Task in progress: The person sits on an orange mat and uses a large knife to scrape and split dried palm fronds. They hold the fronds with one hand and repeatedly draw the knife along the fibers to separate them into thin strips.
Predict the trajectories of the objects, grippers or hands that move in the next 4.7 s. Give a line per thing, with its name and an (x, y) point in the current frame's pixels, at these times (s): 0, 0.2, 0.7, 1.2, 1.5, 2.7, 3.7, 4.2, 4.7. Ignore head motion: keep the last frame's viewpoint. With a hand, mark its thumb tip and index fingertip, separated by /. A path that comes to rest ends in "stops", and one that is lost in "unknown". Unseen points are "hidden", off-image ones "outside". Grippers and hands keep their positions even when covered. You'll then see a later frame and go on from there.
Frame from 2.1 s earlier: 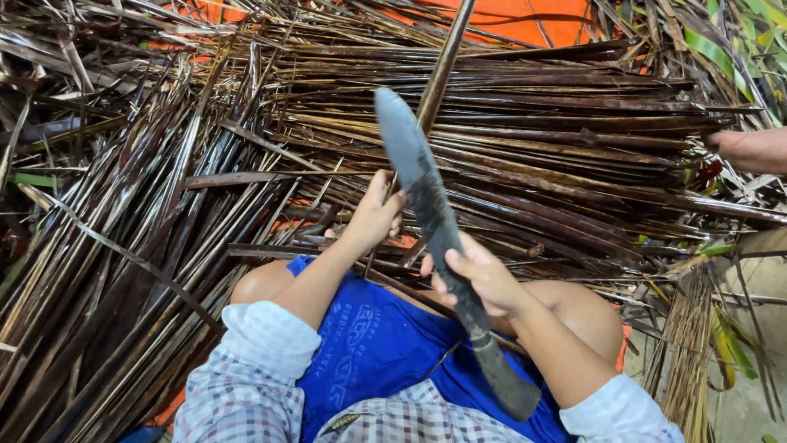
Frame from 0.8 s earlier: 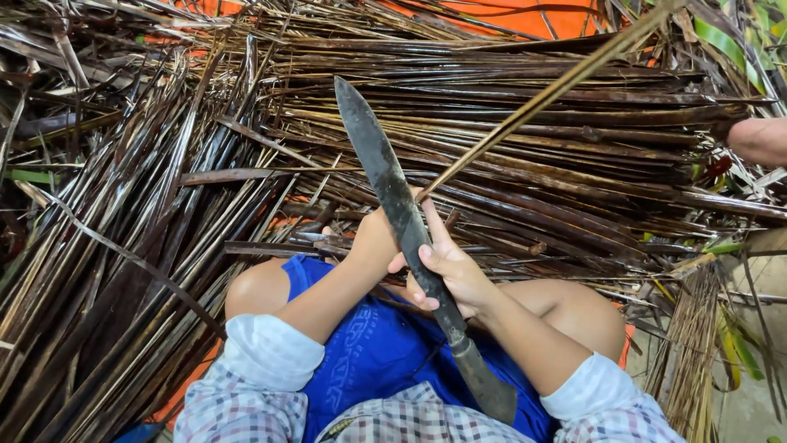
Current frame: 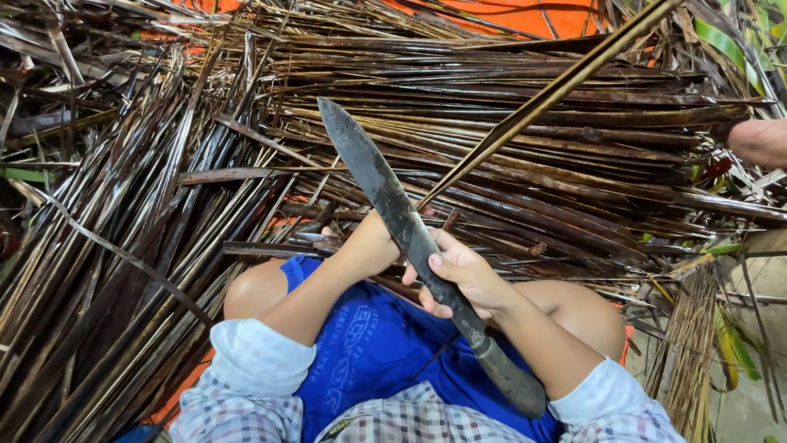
large dark machete knife: (422, 252) (429, 252) (429, 245) (431, 250) (431, 246) (502, 197) (551, 196) (600, 173) (465, 206)
dried brown palm frond: (529, 111) (490, 101) (544, 118) (518, 115) (531, 117) (472, 164) (365, 202) (434, 198) (516, 188)
left hand: (405, 223)/(419, 223) (396, 219)/(411, 221) (408, 226)/(420, 236) (418, 227)/(418, 227) (410, 227)/(415, 226) (287, 227)/(293, 221) (83, 254)/(105, 233) (174, 232)/(173, 219) (422, 215)/(434, 184)
right hand: (429, 255)/(414, 237) (434, 253)/(418, 243) (431, 250)/(435, 199) (431, 252)/(435, 197) (432, 252)/(434, 198) (502, 180)/(519, 148) (557, 167)/(568, 148) (601, 172)/(656, 159) (496, 269)/(513, 183)

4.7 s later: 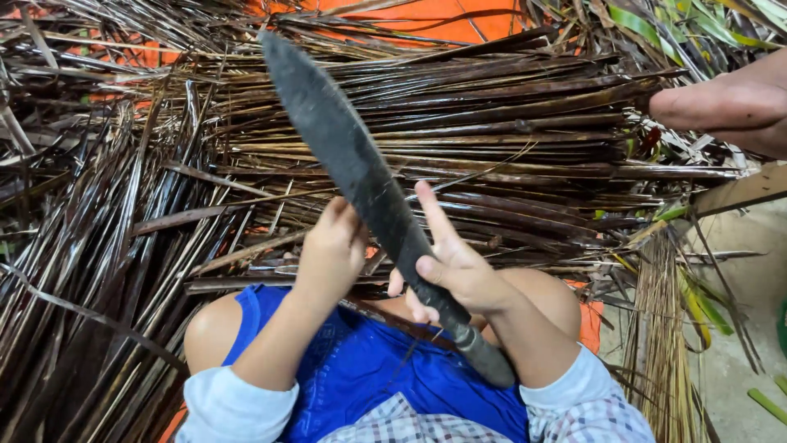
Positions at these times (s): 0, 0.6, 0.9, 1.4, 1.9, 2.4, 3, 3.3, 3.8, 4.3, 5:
large dark machete knife: (384, 212) (379, 229) (375, 235) (369, 241) (368, 243) (416, 207) (442, 194) (448, 188) (457, 185) (455, 187) (465, 184)
dried brown palm frond: (443, 187) (491, 158) (475, 163) (467, 159) (442, 166) (439, 168) (404, 190) (395, 198) (360, 220) (308, 249) (263, 271)
left hand: (360, 226)/(366, 195) (374, 239)/(367, 229) (361, 246)/(366, 238) (351, 255)/(359, 245) (341, 271)/(349, 244) (321, 276)/(330, 246) (241, 297)/(255, 270) (219, 310)/(221, 282) (170, 329)/(175, 310) (98, 368)/(103, 345) (13, 379)/(22, 366)
right hand: (418, 266)/(428, 183) (411, 273)/(396, 210) (406, 276)/(391, 214) (394, 272)/(384, 212) (388, 269)/(376, 210) (424, 227)/(421, 176) (447, 213)/(447, 160) (453, 209)/(455, 158) (461, 202)/(466, 152) (458, 201)/(466, 151) (464, 193)/(476, 143)

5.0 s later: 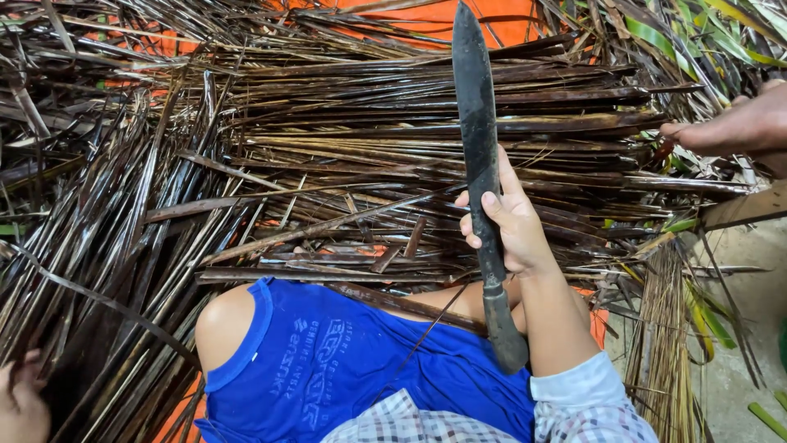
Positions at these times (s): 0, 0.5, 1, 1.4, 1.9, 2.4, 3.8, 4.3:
large dark machete knife: (484, 185) (425, 206) (392, 231) (392, 231) (389, 232) (378, 242) (408, 220) (408, 220)
dried brown palm frond: (271, 262) (387, 205) (449, 167) (464, 168) (463, 169) (459, 171) (470, 184) (474, 180)
left hand: (23, 357)/(31, 344) (293, 238)/(297, 222) (398, 235)/(405, 238) (385, 238)/(400, 242) (385, 241)/(399, 242) (380, 258)/(380, 268) (384, 267)/(382, 229) (388, 241)/(398, 254)
right hand: (484, 193)/(497, 144) (438, 244)/(436, 185) (416, 277)/(422, 203) (413, 276)/(420, 204) (412, 277)/(415, 207) (407, 289)/(405, 218) (427, 272)/(434, 202) (429, 278)/(434, 207)

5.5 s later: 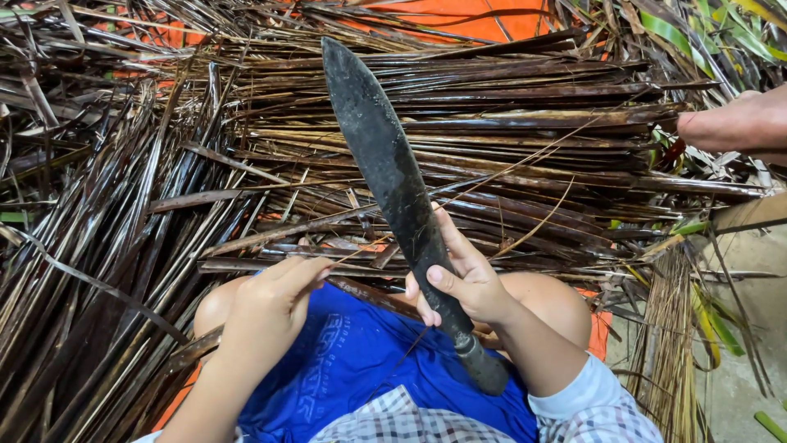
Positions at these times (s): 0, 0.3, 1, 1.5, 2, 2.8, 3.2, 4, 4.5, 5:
large dark machete knife: (411, 217) (407, 222) (421, 213) (411, 216) (411, 216) (421, 209) stops
dried brown palm frond: (449, 201) (442, 207) (423, 221) (418, 226) (398, 233) (372, 240) (366, 243) (360, 243) (347, 246) (335, 248)
left hand: (316, 280)/(330, 267) (302, 289)/(322, 274) (267, 301)/(294, 288) (268, 300)/(285, 287) (246, 307)/(259, 292) (184, 315)/(212, 296) (181, 319)/(206, 298) (164, 326)/(192, 307) (149, 334)/(179, 311) (148, 324)/(168, 310)

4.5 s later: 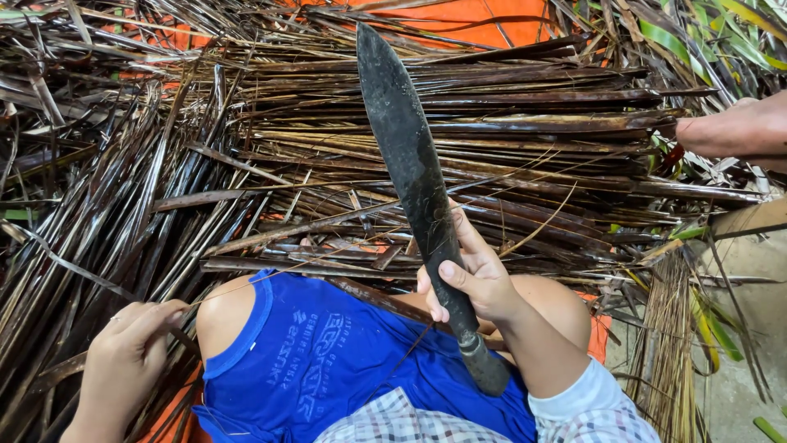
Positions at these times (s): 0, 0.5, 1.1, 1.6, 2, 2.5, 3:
dried brown palm frond: (350, 247) (338, 249) (332, 251) (320, 254) (307, 256) (296, 261) (284, 270)
left hand: (153, 332)/(183, 310) (152, 322)/(172, 309) (134, 330)/(161, 311) (108, 323)/(129, 318) (86, 332)/(113, 330) (71, 342)/(91, 334) (50, 360)/(70, 356)

